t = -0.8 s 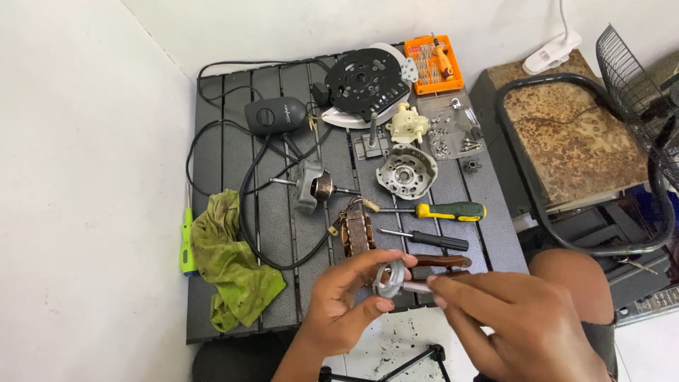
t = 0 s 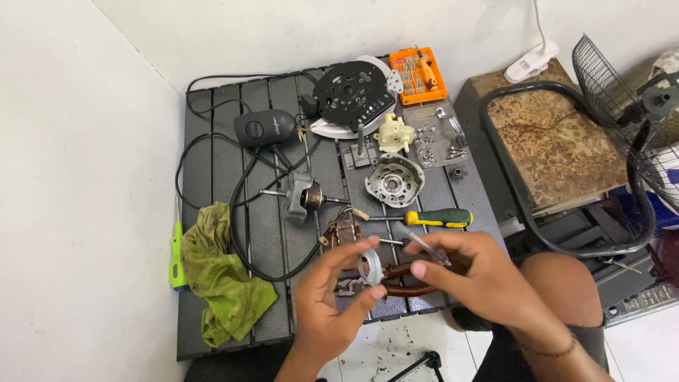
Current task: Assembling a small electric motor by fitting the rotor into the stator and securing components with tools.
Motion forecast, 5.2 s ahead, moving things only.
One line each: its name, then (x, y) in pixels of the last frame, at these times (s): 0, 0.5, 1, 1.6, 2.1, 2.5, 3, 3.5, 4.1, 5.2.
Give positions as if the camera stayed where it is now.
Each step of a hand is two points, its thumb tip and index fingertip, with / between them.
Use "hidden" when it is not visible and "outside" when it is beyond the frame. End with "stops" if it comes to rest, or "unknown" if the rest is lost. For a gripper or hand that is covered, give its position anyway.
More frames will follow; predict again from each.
small round metal bearing cap: (370, 267) (393, 280) (440, 188) (434, 180) stops
thin clear-handled screwdriver: (425, 247) (423, 249) (467, 166) (453, 177) (451, 180) (459, 214) (426, 239) (421, 240) (403, 234) (408, 235)
rotor with shaft and grey end housing: (303, 197) (303, 197) (303, 197) (303, 197) (303, 197) (303, 197) (303, 197) (303, 197) (298, 198) (353, 277)
left hand: (382, 286)/(366, 246) (402, 294)/(390, 266) (379, 284)/(353, 248) (375, 280)/(354, 248) (366, 276)/(346, 246) (306, 249)/(305, 237) (260, 236)/(265, 269) (310, 231)/(270, 189) (315, 207)/(286, 182) (389, 300)/(322, 255)
right hand: (414, 267)/(407, 258) (395, 274)/(402, 282) (452, 183)/(473, 203) (437, 194)/(446, 191) (434, 191)/(437, 185) (458, 226)/(447, 216) (445, 246)/(438, 239) (407, 237)/(413, 235) (404, 250)/(403, 242) (393, 286)/(398, 268)

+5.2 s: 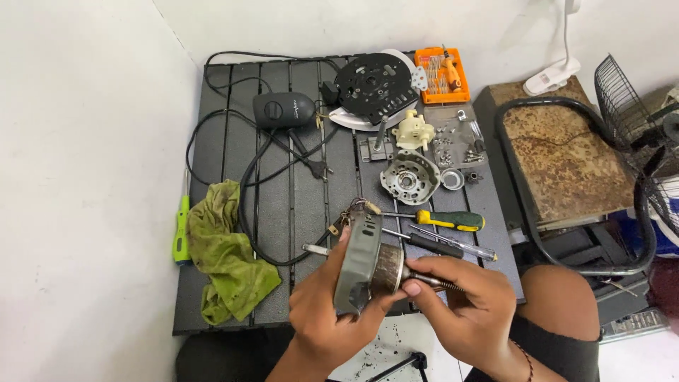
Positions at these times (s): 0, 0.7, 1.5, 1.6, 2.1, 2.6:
rotor with shaft and grey end housing: (370, 266) (328, 243) (329, 236) stops
small black washer: (406, 273) (419, 260) (422, 255) (422, 254) (449, 217) (484, 192)
left hand: (407, 293)/(343, 240) (359, 269)/(307, 237) (355, 258)/(309, 223) stops
right hand: (409, 280)/(414, 263) (419, 276)/(415, 253) (421, 271)/(422, 250) (419, 268)/(421, 249) (449, 228)/(453, 210) (482, 198)/(484, 190)

